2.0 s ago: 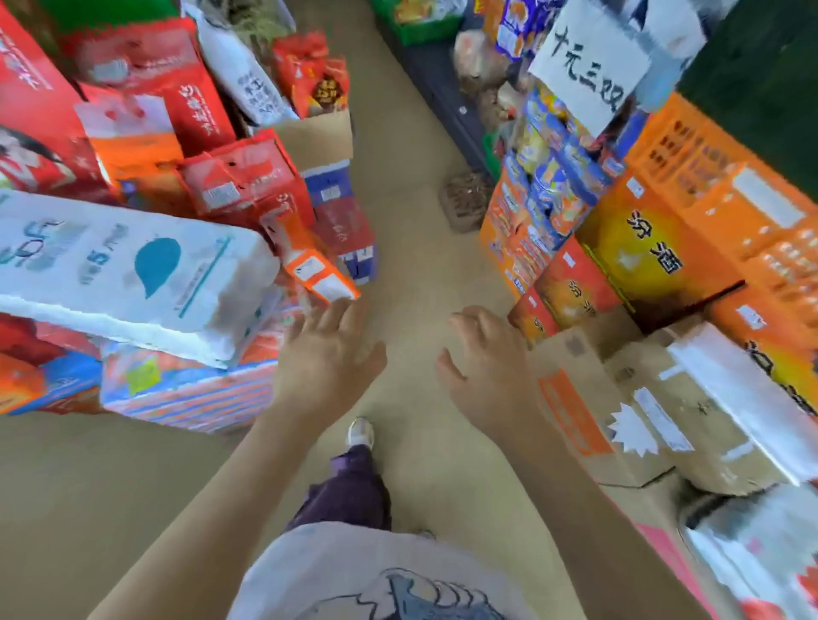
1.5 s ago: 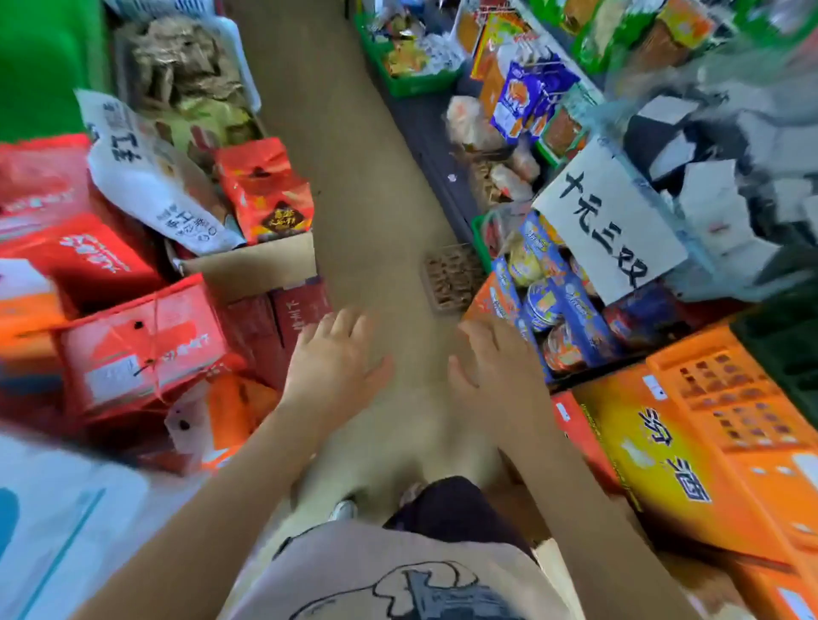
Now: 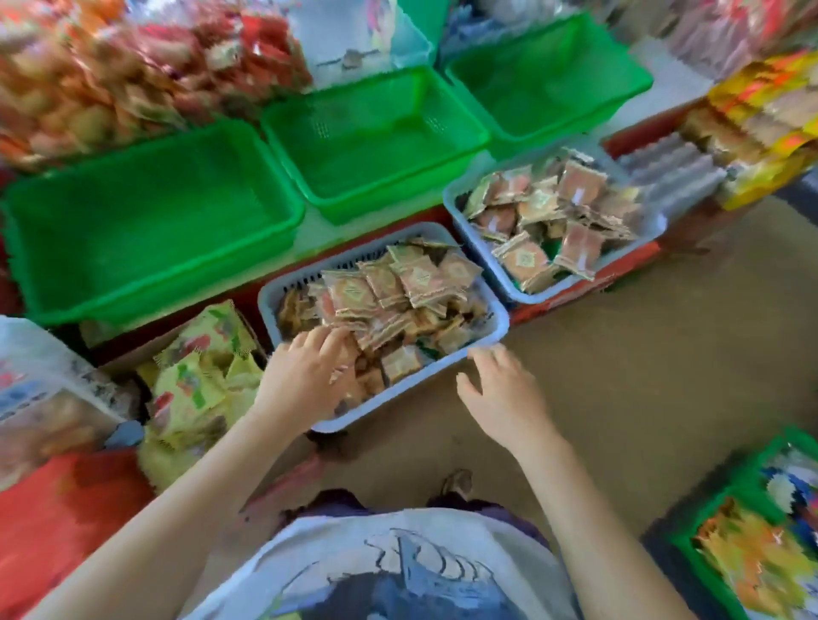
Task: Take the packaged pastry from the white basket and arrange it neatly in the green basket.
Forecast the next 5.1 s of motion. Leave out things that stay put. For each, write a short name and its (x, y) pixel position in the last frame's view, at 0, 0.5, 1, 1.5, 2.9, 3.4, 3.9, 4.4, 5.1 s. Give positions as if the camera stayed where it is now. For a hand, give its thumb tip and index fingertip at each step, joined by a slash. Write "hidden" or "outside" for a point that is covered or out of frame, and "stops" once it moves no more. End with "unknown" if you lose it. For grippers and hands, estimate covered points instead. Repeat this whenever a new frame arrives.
wrapped round brown pastry: (422, 279) (422, 279) (342, 278) (361, 197) (333, 216) (157, 196) (96, 221) (72, 229) (88, 227)
wrapped round brown pastries: hidden (324, 301) (333, 307) (342, 278) (309, 257) (173, 219) (105, 234) (58, 238) (67, 238)
left hand: (350, 369)/(344, 331) (327, 323)/(305, 303) (332, 295)/(316, 298) (339, 286)/(335, 277) (310, 227)/(311, 252) (164, 203)/(149, 205) (106, 282)/(51, 282) (113, 280)/(57, 284) (272, 340)/(270, 339)
right hand: (462, 370)/(468, 351) (366, 298)/(356, 270) (357, 302)/(345, 276) (383, 212)/(377, 205) (354, 218)/(349, 222) (180, 210)/(193, 233) (97, 227)/(124, 239) (81, 237)/(104, 232) (312, 301)/(318, 302)

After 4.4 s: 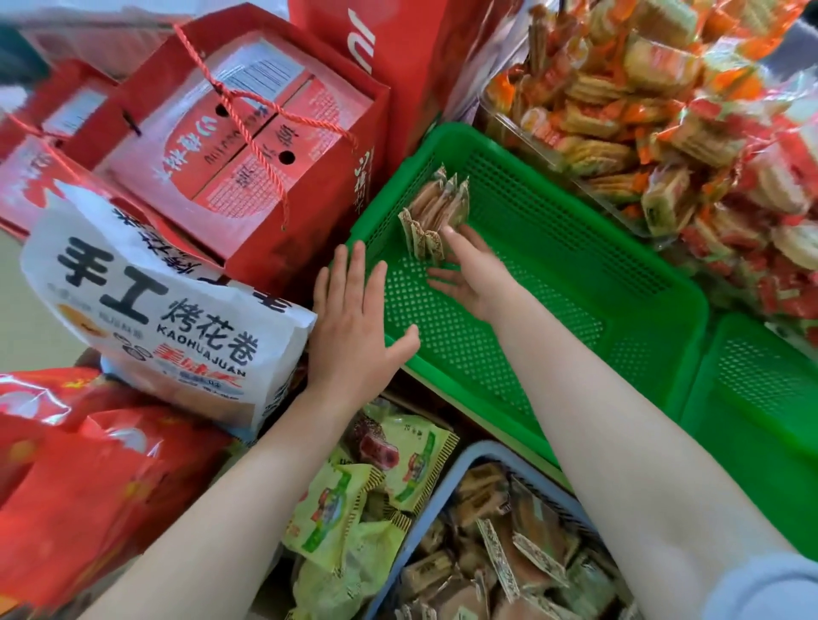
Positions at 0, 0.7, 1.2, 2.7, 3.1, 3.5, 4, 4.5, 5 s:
wrapped round brown pastries: outside outside outside (504, 599) (446, 581) (458, 581) (466, 586) (566, 604) (522, 417)
wrapped round brown pastry: hidden hidden hidden hidden (537, 546) (537, 546) (571, 591) (606, 613) (530, 405)
left hand: (412, 322)/(374, 260) (441, 588)/(437, 556) outside/(446, 562) outside/(496, 604) outside/(446, 586) outside/(447, 566) outside/(442, 541) outside/(566, 530) (520, 357)/(504, 350)
right hand: (440, 229)/(455, 226) (518, 579)/(519, 578) (568, 599)/(565, 600) outside (543, 575)/(535, 583) (577, 578)/(553, 589) outside/(573, 610) outside (549, 407)/(529, 393)

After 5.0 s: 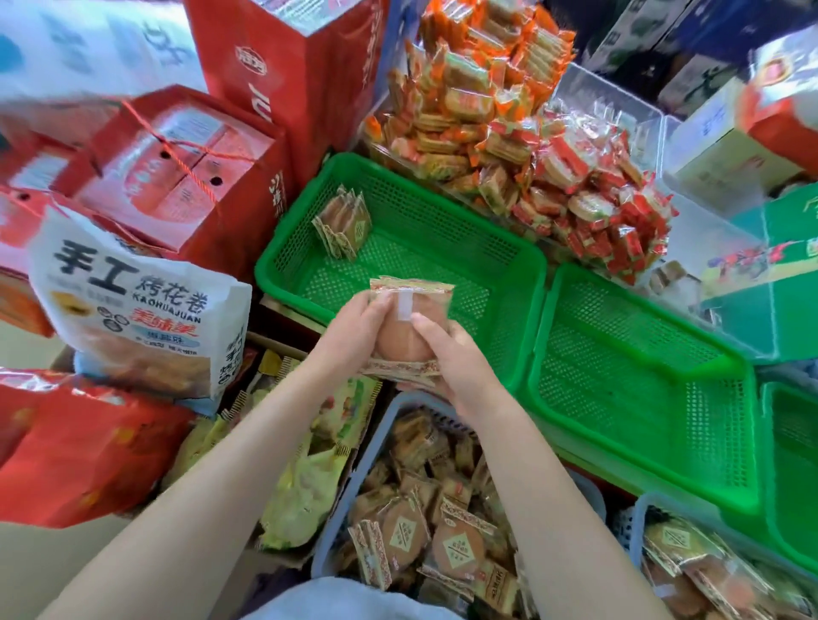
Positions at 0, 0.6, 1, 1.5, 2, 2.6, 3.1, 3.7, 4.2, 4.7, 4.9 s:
wrapped round brown pastries: (405, 336) (367, 238) stops
wrapped round brown pastry: (409, 327) (384, 238) (380, 244) stops
wrapped round brown pastries: (394, 534) (394, 534) (394, 534) (394, 534) (381, 549) (410, 574) (458, 598) (398, 540) (404, 533) (466, 457) (452, 421)
wrapped round brown pastry: (458, 547) (458, 547) (458, 547) (458, 547) hidden hidden hidden (455, 566) (473, 545) (473, 460) (456, 413)
left hand: (389, 288)/(389, 296) (344, 309)/(329, 303) (347, 308)/(331, 301) (334, 471)/(322, 458) (337, 503)/(332, 461) (408, 569)/(399, 511) (467, 593)/(475, 589) (419, 535)/(406, 528) (420, 520)/(413, 510) (489, 453)/(469, 434) (452, 404)/(452, 388)
right hand: (410, 315)/(411, 323) (364, 233)/(401, 240) (378, 243)/(389, 246) (410, 485)/(413, 481) (377, 549)/(414, 492) (413, 564)/(416, 535) (472, 540)/(460, 531) (470, 553)/(493, 528) (483, 539)/(489, 540) (502, 435)/(523, 418) (485, 403)/(468, 390)

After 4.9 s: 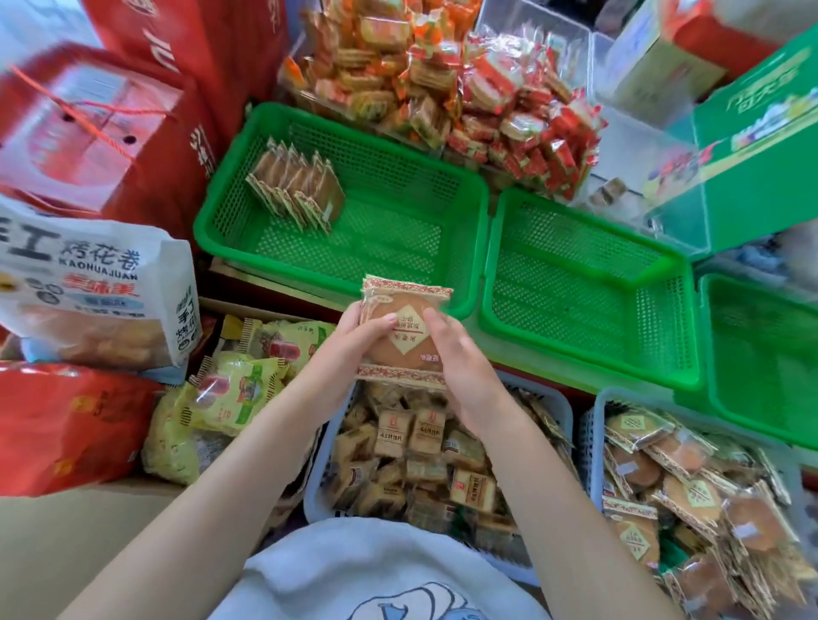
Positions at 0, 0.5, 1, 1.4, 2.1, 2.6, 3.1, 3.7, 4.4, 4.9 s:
wrapped round brown pastries: (401, 335) (382, 225) (338, 199) stops
wrapped round brown pastry: (406, 330) (386, 218) (358, 201) stops
wrapped round brown pastry: hidden hidden hidden hidden (533, 463) (530, 453) (491, 473) (506, 472) (477, 478) (479, 439)
wrapped round brown pastry: (558, 476) (558, 476) (558, 476) (558, 476) (558, 476) (558, 476) (559, 477) (553, 462) (478, 467) (481, 430)
wrapped round brown pastry: hidden hidden hidden hidden hidden hidden (521, 473) (519, 471) (517, 470) (537, 424)
left hand: (397, 318)/(398, 306) (328, 262)/(313, 262) (329, 263)/(317, 262) (331, 263)/(317, 260) (463, 444)/(456, 437) (509, 457)/(482, 444) (498, 462)/(478, 456) (526, 455)/(487, 437) (480, 455)/(464, 452) (479, 415)/(465, 416)
right hand: (423, 305)/(416, 308) (378, 213)/(389, 229) (337, 206)/(373, 211) (349, 215)/(357, 214) (530, 466)/(555, 464) (536, 461)/(529, 460) (558, 479)/(548, 496) (563, 481)/(549, 473) (518, 456)/(547, 473) (552, 419)/(535, 415)

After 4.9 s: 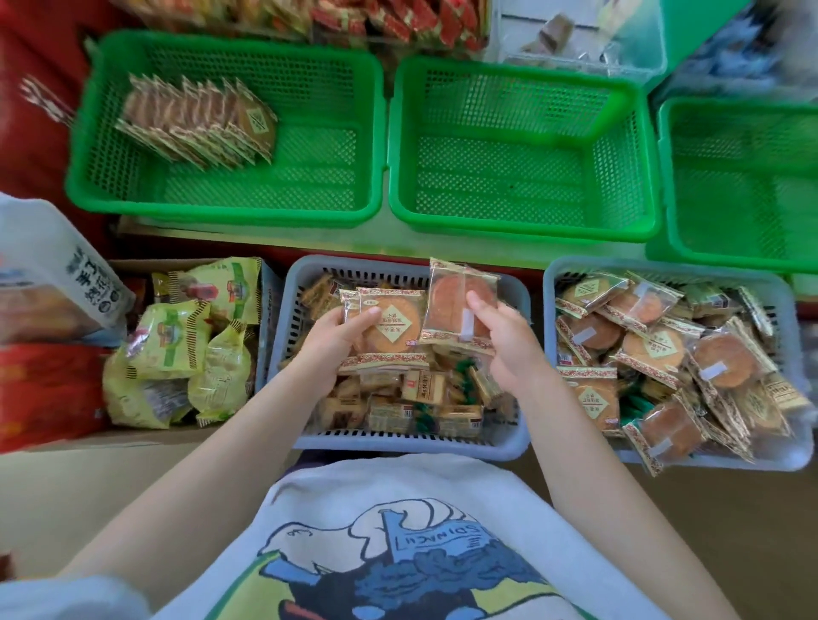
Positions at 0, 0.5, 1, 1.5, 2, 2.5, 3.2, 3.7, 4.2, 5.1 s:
wrapped round brown pastry: (381, 330) (286, 213) (278, 136) (227, 113) (234, 109) hidden hidden hidden hidden hidden
wrapped round brown pastry: (389, 322) (292, 210) (282, 132) (239, 111) (247, 111) hidden hidden hidden hidden hidden
wrapped round brown pastry: (459, 307) (323, 218) (308, 137) (278, 119) (290, 133) stops
wrapped round brown pastries: (723, 360) (723, 360) (723, 360) (723, 360) (723, 360) (723, 360) (724, 363) (732, 370) (615, 416) (692, 384)
wrapped round brown pastry: (666, 432) (666, 432) (666, 432) (666, 432) (666, 432) (666, 432) (666, 432) (666, 432) (674, 436) outside
left hand: (382, 308)/(379, 314) (297, 181)/(310, 192) (243, 206)/(240, 216) (238, 205)/(239, 222) (270, 213)/(259, 203) (597, 331)/(592, 327) (753, 370)/(732, 361) (781, 381)/(759, 366) (657, 414)/(632, 407) (741, 368)/(716, 383)
right hand: (463, 296)/(455, 298) (292, 193)/(318, 187) (260, 101)/(320, 137) (251, 129)/(269, 118) (397, 237)/(391, 247) (664, 351)/(657, 353) (768, 371)/(780, 359) (810, 367)/(797, 353) (680, 425)/(703, 396) (805, 356)/(816, 356)

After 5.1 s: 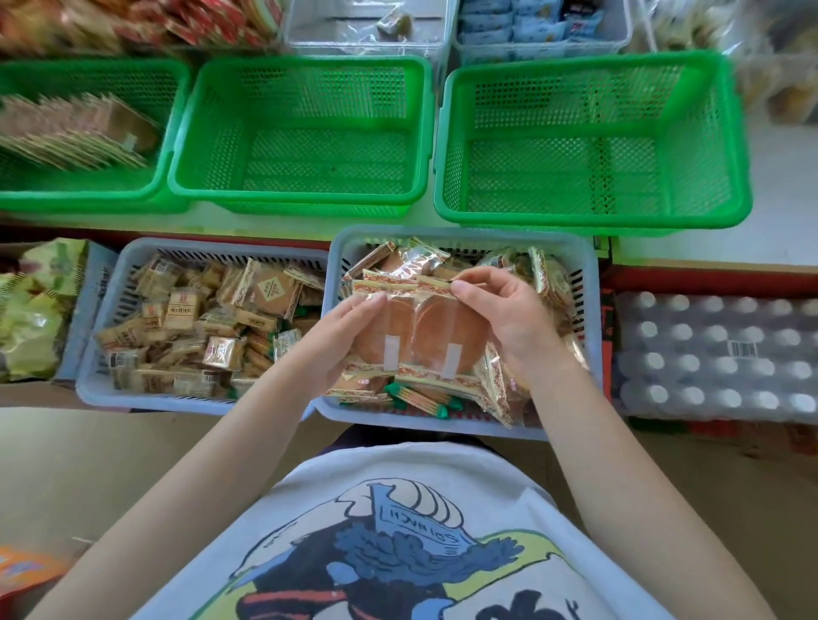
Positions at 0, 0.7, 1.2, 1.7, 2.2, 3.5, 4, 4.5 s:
wrapped round brown pastries: (383, 329) (381, 284) (203, 195) (147, 131) (142, 127) hidden hidden hidden
wrapped round brown pastry: (449, 336) (386, 286) (176, 181) (121, 119) (127, 114) (150, 133) hidden hidden
wrapped round brown pastry: (525, 369) (525, 369) hidden hidden hidden (522, 371) (540, 370) (467, 357)
left hand: (390, 303)/(386, 323) (379, 229)/(379, 250) (91, 190)/(97, 188) (51, 184)/(72, 208) (61, 189)/(73, 209) (425, 379)/(426, 369) (472, 376)/(468, 352) (475, 364)/(464, 361)
right hand: (448, 287)/(451, 285) (390, 249)/(386, 259) (171, 166)/(203, 185) (106, 114)/(156, 122) (114, 124)/(169, 122) (508, 376)/(536, 362) (549, 372)/(562, 359) (522, 365)/(535, 368)

